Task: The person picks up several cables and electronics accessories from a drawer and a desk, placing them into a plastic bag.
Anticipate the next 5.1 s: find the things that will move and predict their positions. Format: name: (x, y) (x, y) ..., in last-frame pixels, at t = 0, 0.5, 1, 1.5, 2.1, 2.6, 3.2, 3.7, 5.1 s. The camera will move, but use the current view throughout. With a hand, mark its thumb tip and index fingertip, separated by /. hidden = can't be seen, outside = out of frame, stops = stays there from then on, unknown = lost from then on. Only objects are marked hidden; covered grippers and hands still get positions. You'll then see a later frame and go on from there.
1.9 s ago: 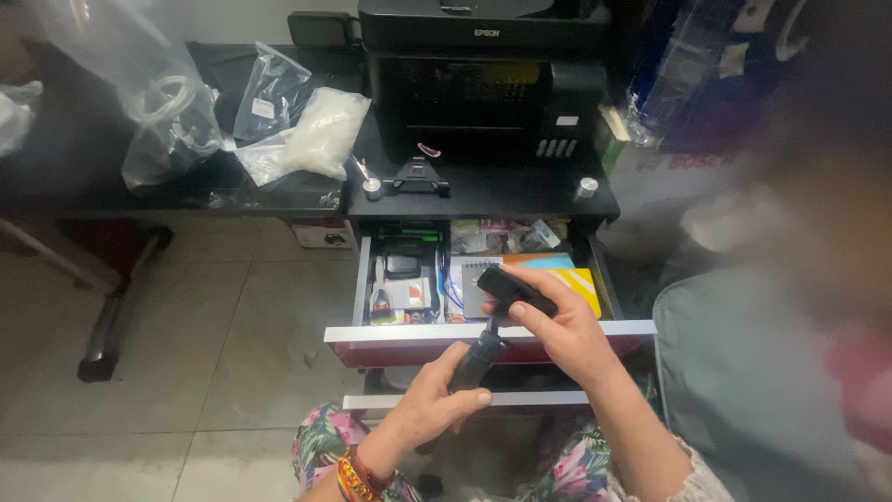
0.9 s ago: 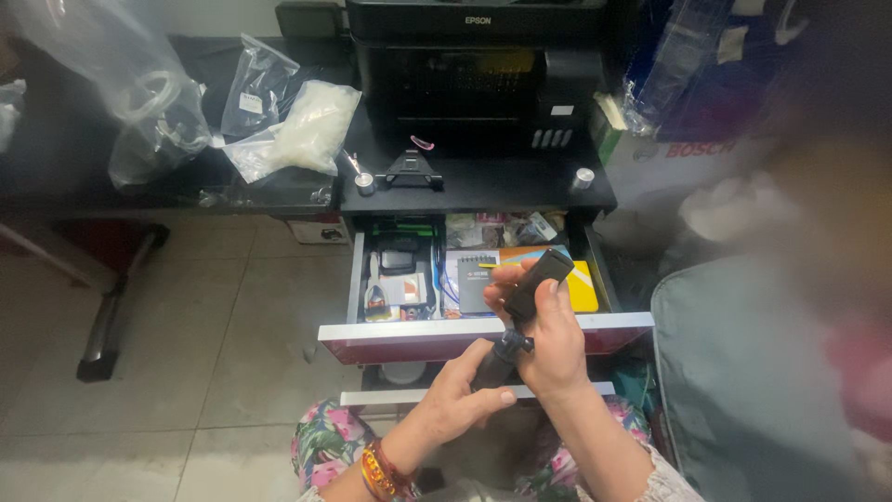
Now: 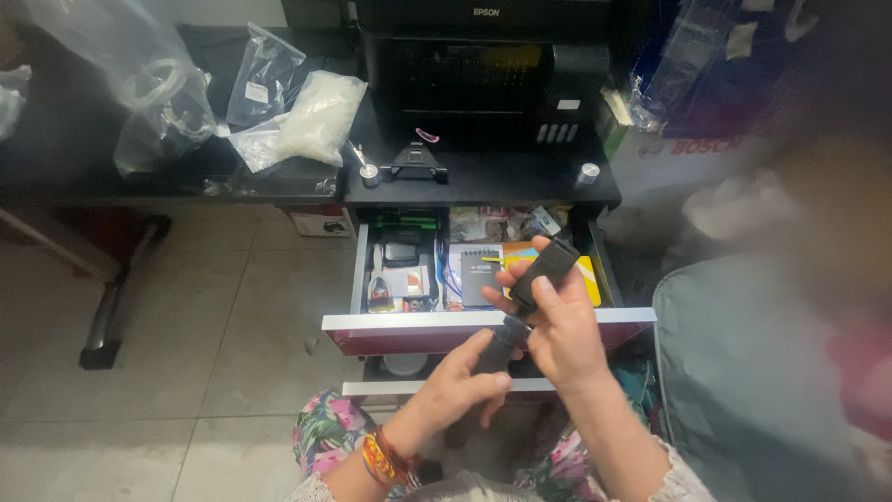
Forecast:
black folding selfie stick: (514, 329) (471, 330) (470, 330) (501, 330) (452, 380) (449, 356) (408, 387) (399, 391) (471, 163)
red-fronted drawer with stationery: (488, 332) (488, 332) (488, 332) (488, 332) (488, 332) (488, 332) (487, 271) (483, 228) (479, 229)
left hand: (506, 378)/(518, 353) (454, 333)/(491, 348) (459, 326)/(487, 326) (494, 364)/(488, 339) (458, 314)/(490, 344) (443, 369)/(457, 341) (418, 376)/(425, 356) (401, 373)/(410, 373) (484, 161)/(497, 137)
right hand: (542, 277)/(542, 242) (522, 302)/(524, 263) (519, 311)/(543, 262) (538, 284)/(544, 241) (475, 364)/(460, 312) (520, 347)/(519, 336) (506, 287)/(515, 276) (502, 235)/(508, 222) (510, 230)/(508, 171)

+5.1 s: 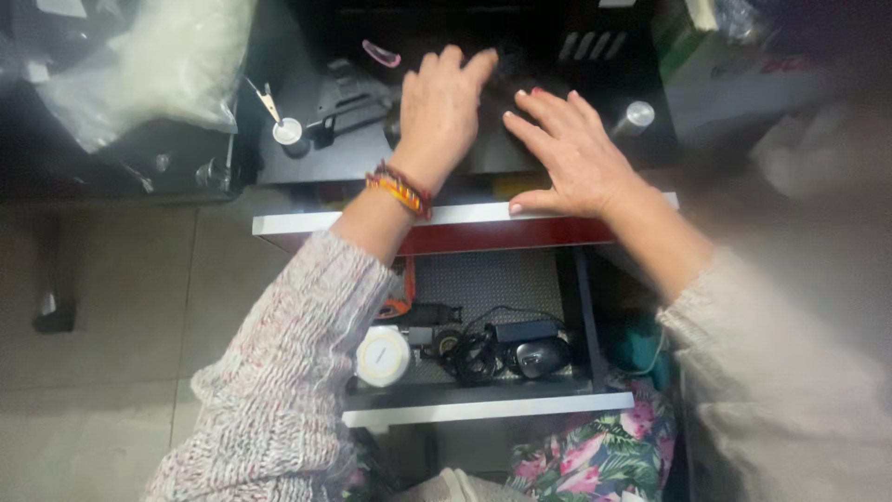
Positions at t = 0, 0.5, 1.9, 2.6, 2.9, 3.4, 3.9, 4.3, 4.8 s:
red-fronted drawer with stationery: (467, 229) (472, 239) (444, 208) stops
orange screwdriver kit case: (396, 287) (396, 287) (385, 270) (393, 273) (413, 284) (379, 351) outside (79, 28) (59, 58)
left hand: (473, 98)/(492, 56) (477, 244)/(466, 170) (427, 300)/(394, 256) (423, 293)/(404, 245) (429, 303)/(404, 257) (359, 372)/(399, 317) (51, 157)/outside (188, 100)/(112, 12) (157, 69)/(124, 31)
right hand: (514, 211)/(511, 116) (513, 201)/(510, 121) (529, 200)/(514, 108) (526, 200)/(516, 103) (528, 203)/(520, 109) (528, 186)/(523, 88) (536, 194)/(532, 96) (536, 197)/(533, 102) (523, 202)/(515, 108)

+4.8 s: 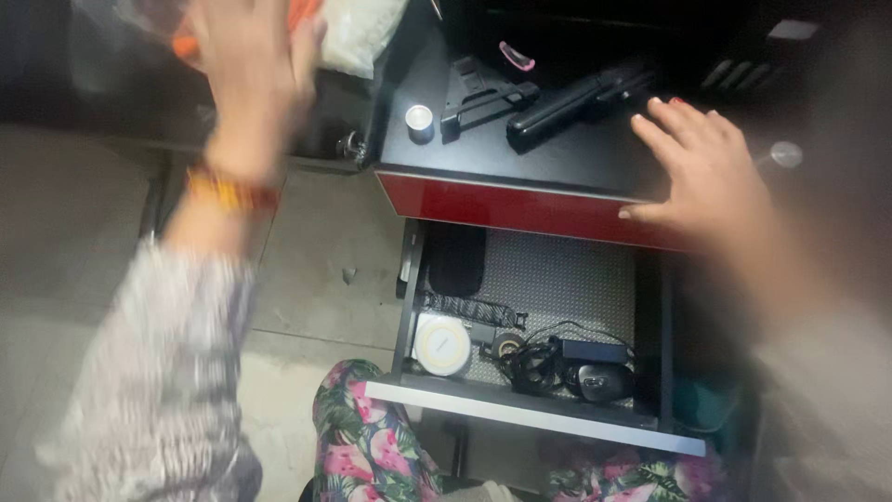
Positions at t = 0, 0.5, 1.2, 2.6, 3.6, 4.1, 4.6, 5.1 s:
orange screwdriver kit case: (251, 17) (266, 40) stops
black zip pouch: (454, 259) (457, 251) (453, 242) outside hidden hidden hidden hidden
black power adapter with coiled cable: (563, 358) (563, 358) (563, 358) (563, 358) (563, 358) (563, 358) (563, 358) (567, 335)
left hand: (314, 36)/outside (497, 289)/(470, 234) (457, 276)/(481, 252) outside (456, 279)/(453, 276) (471, 313)/(472, 308) (496, 336)/(499, 333) (551, 371)/(553, 313)
right hand: (626, 216)/(641, 117) (630, 213)/(640, 111) (631, 211)/(643, 112) (636, 207)/(651, 97) (621, 223)/(633, 126) (619, 221)/(632, 123) stops

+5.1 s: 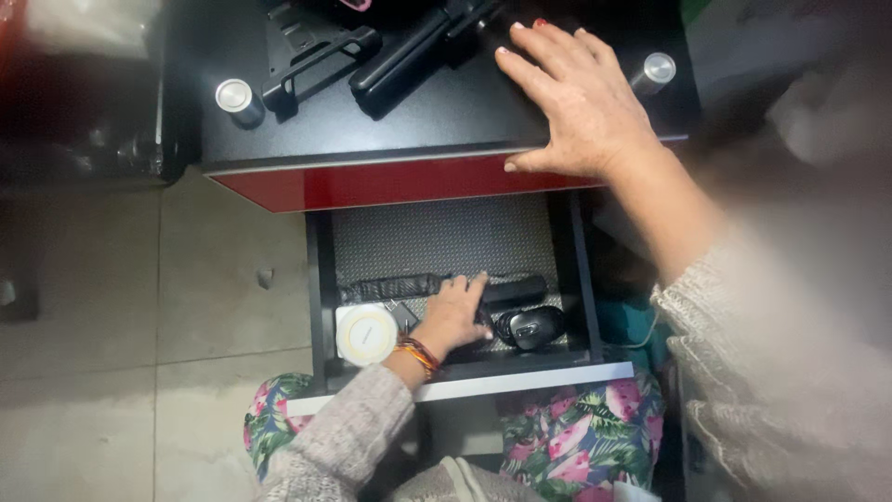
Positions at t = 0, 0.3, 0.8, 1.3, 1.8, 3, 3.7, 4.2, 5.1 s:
black power adapter with coiled cable: (493, 301) (495, 305) (481, 313) (422, 299) (542, 257) (342, 225) (365, 218) (384, 212) (432, 209)
left hand: (490, 336)/(481, 276) (495, 332)/(490, 286) (488, 312)/(479, 289) (423, 288)/(431, 283) (543, 226)/(521, 213) (391, 208)/(393, 200) (401, 220)/(399, 192) (413, 263)/(417, 224) (489, 187)/(492, 161)
right hand: (514, 167)/(503, 49) (514, 171)/(501, 53) (518, 149)/(505, 26) (518, 158)/(502, 37) (511, 166)/(498, 45) (517, 164)/(504, 49) (519, 162)/(505, 44) (523, 155)/(510, 38) (509, 160)/(499, 37)

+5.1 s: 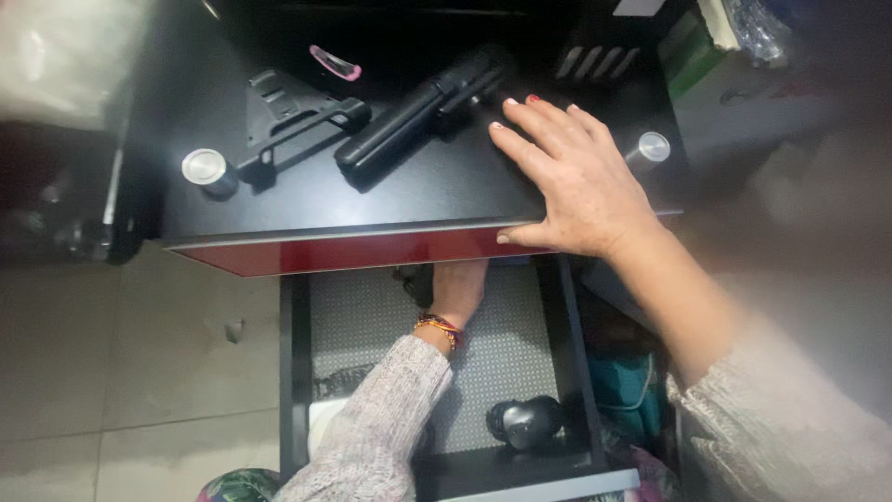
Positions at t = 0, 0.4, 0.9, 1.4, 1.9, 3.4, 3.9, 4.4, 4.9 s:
black power adapter with coiled cable: (425, 282) (436, 278) (441, 293) stops
black computer mouse: (530, 421) (530, 421) (539, 411) (541, 435) (530, 319) (506, 300) stops
left hand: (482, 254)/(486, 228) (483, 294)/(490, 281) (525, 401)/(515, 377) (531, 465)/(527, 417) (528, 340)/(523, 292) (513, 354)/(520, 332) (308, 361)/(303, 353) (351, 408)/(356, 397) (355, 413)/(363, 396)
right hand: (508, 242)/(499, 126) (509, 240)/(498, 127) (501, 236)/(494, 125) (503, 238)/(494, 126) (499, 240)/(488, 130) (512, 245)/(502, 135) (516, 245)/(517, 138) stops

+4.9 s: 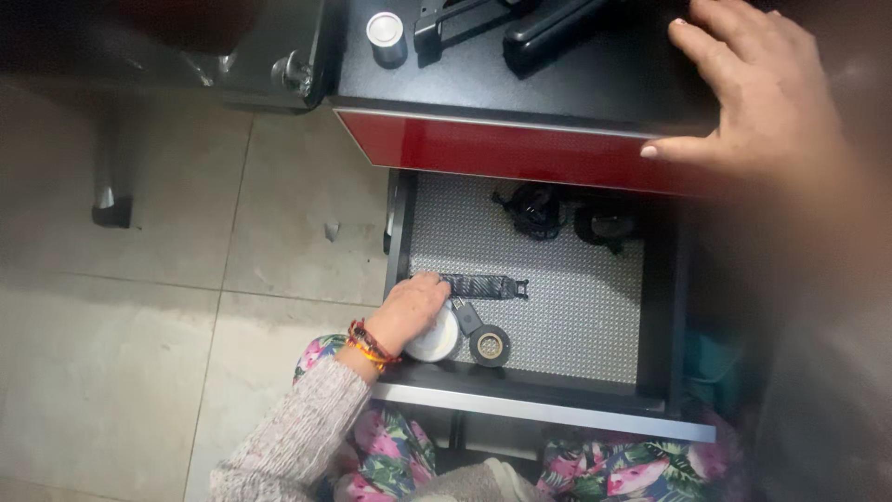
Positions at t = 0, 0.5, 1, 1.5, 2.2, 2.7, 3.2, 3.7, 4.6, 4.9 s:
round white container: (432, 332) (435, 337) (432, 336) (435, 335) (438, 243) (430, 330) (429, 333) (431, 338) (428, 325) (427, 327)
left hand: (433, 308)/(443, 294) (433, 344)/(442, 307) (430, 345)/(440, 306) (429, 348)/(451, 313) (435, 257)/(452, 217) (426, 340)/(443, 305) (438, 318)/(445, 306) (461, 307)/(470, 299) (427, 347)/(436, 333) (421, 346)/(425, 339)

